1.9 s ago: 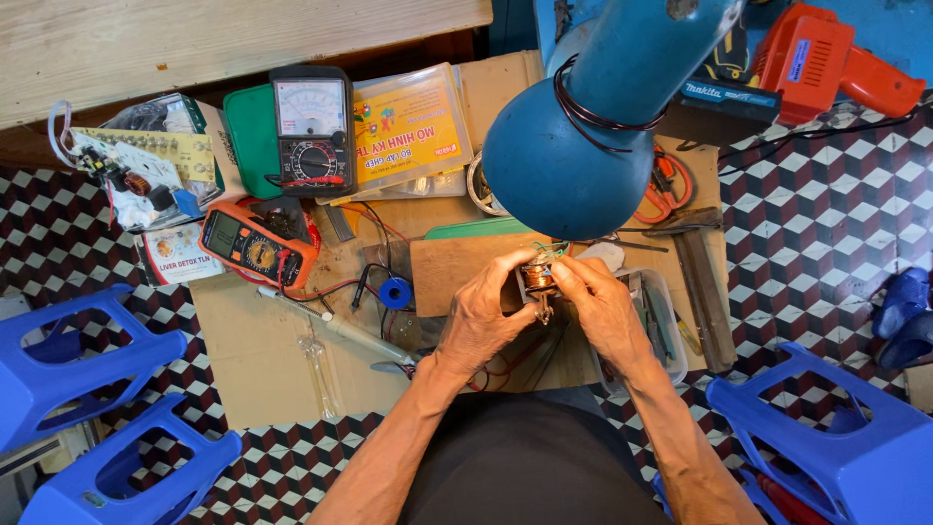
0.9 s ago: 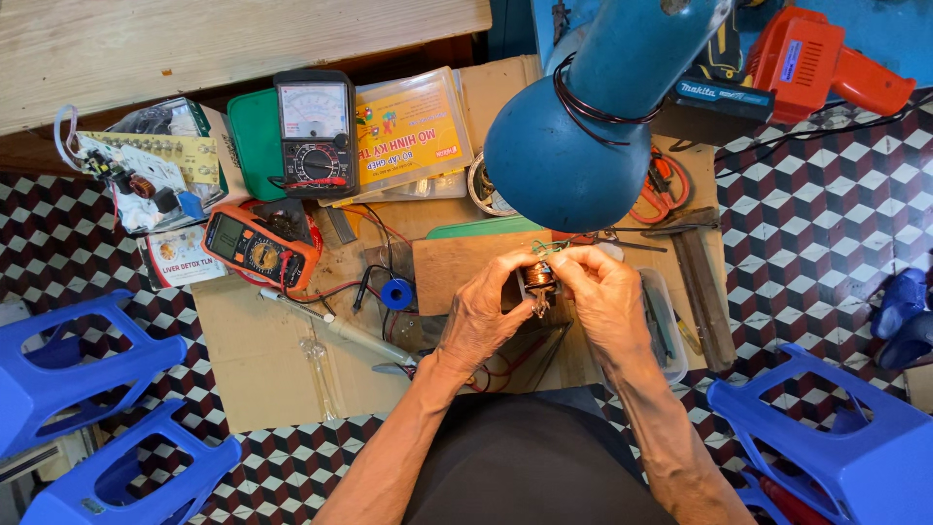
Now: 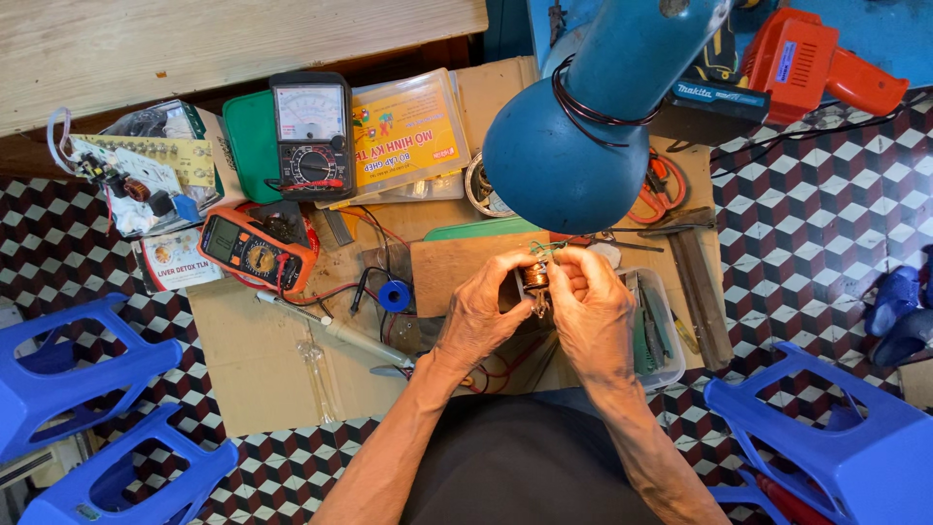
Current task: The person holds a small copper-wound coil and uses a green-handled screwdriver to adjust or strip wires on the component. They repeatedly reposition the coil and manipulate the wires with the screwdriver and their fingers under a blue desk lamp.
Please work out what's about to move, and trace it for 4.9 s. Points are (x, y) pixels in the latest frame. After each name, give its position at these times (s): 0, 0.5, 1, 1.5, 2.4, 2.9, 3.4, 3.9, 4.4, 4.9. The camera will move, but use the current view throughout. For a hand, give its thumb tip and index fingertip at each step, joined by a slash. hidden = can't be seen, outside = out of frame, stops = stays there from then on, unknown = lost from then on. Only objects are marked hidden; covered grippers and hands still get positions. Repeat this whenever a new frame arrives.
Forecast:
right hand: (552, 267)/(558, 257) (558, 259)/(559, 241) (552, 258)/(544, 236) (551, 259)/(546, 248) (549, 261)/(547, 266) (547, 261)/(549, 276) (549, 262)/(548, 276) stops

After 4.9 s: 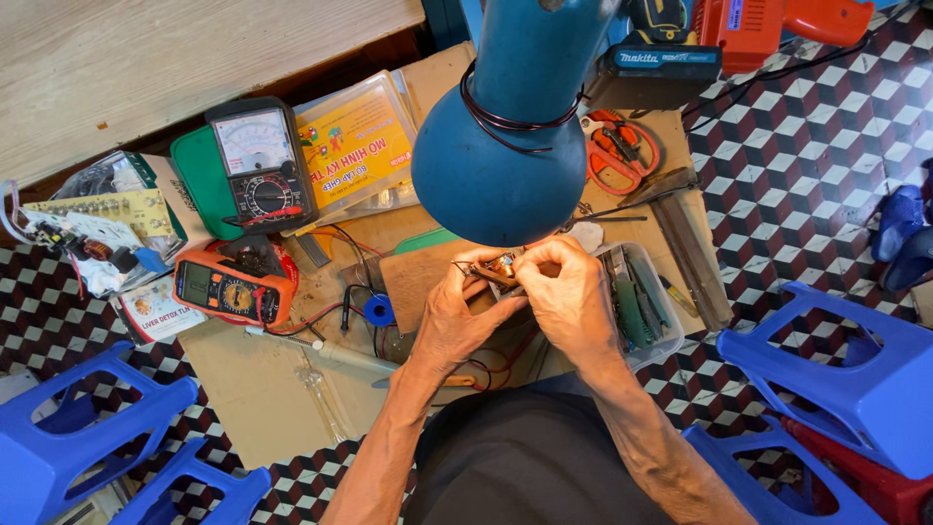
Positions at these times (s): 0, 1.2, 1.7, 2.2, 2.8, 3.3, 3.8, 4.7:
small copper-wound coil with metal core: (503, 274) (498, 273) (499, 278) (504, 283) (508, 291) (511, 294) (508, 289) (507, 276)
right hand: (523, 260)/(522, 264) (518, 263)/(515, 246) (517, 269)/(513, 250) (519, 277)/(518, 258) (521, 287)/(523, 274) (525, 290)/(522, 276) (527, 285)/(522, 269) (522, 250)/(520, 249)

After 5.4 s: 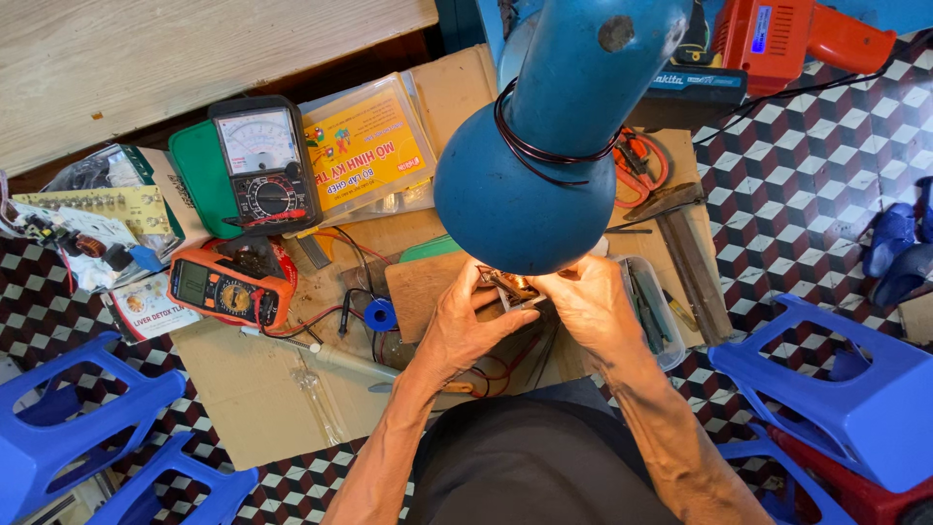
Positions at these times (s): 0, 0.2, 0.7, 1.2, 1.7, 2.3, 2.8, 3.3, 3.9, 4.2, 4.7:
right hand: (530, 270)/(527, 266) (525, 270)/(523, 266) (522, 264)/(524, 244) (489, 242)/(496, 168) (527, 271)/(516, 227) (542, 280)/(538, 282) (539, 279)/(536, 269) (536, 280)/(535, 261) (539, 276)/(537, 257) (543, 272)/(545, 256) (545, 284)/(540, 264)

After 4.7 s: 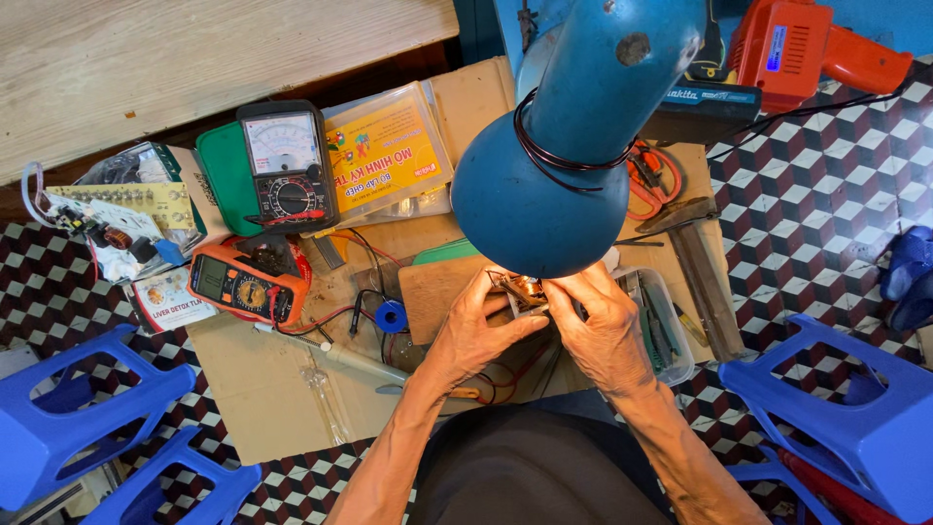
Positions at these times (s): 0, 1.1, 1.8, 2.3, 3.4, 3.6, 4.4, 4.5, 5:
left hand: (542, 324)/(527, 272) (522, 325)/(516, 275) (488, 306)/(479, 291) (506, 279)/(506, 268) (508, 270)/(503, 264) (508, 273)/(504, 262) stops
right hand: (551, 288)/(547, 268) (537, 334)/(546, 282) (515, 315)/(538, 277) (515, 325)/(538, 278) (527, 267)/(511, 263) (518, 260)/(522, 259) (521, 258)/(519, 253) (524, 260)/(523, 258) (528, 261)/(524, 263)

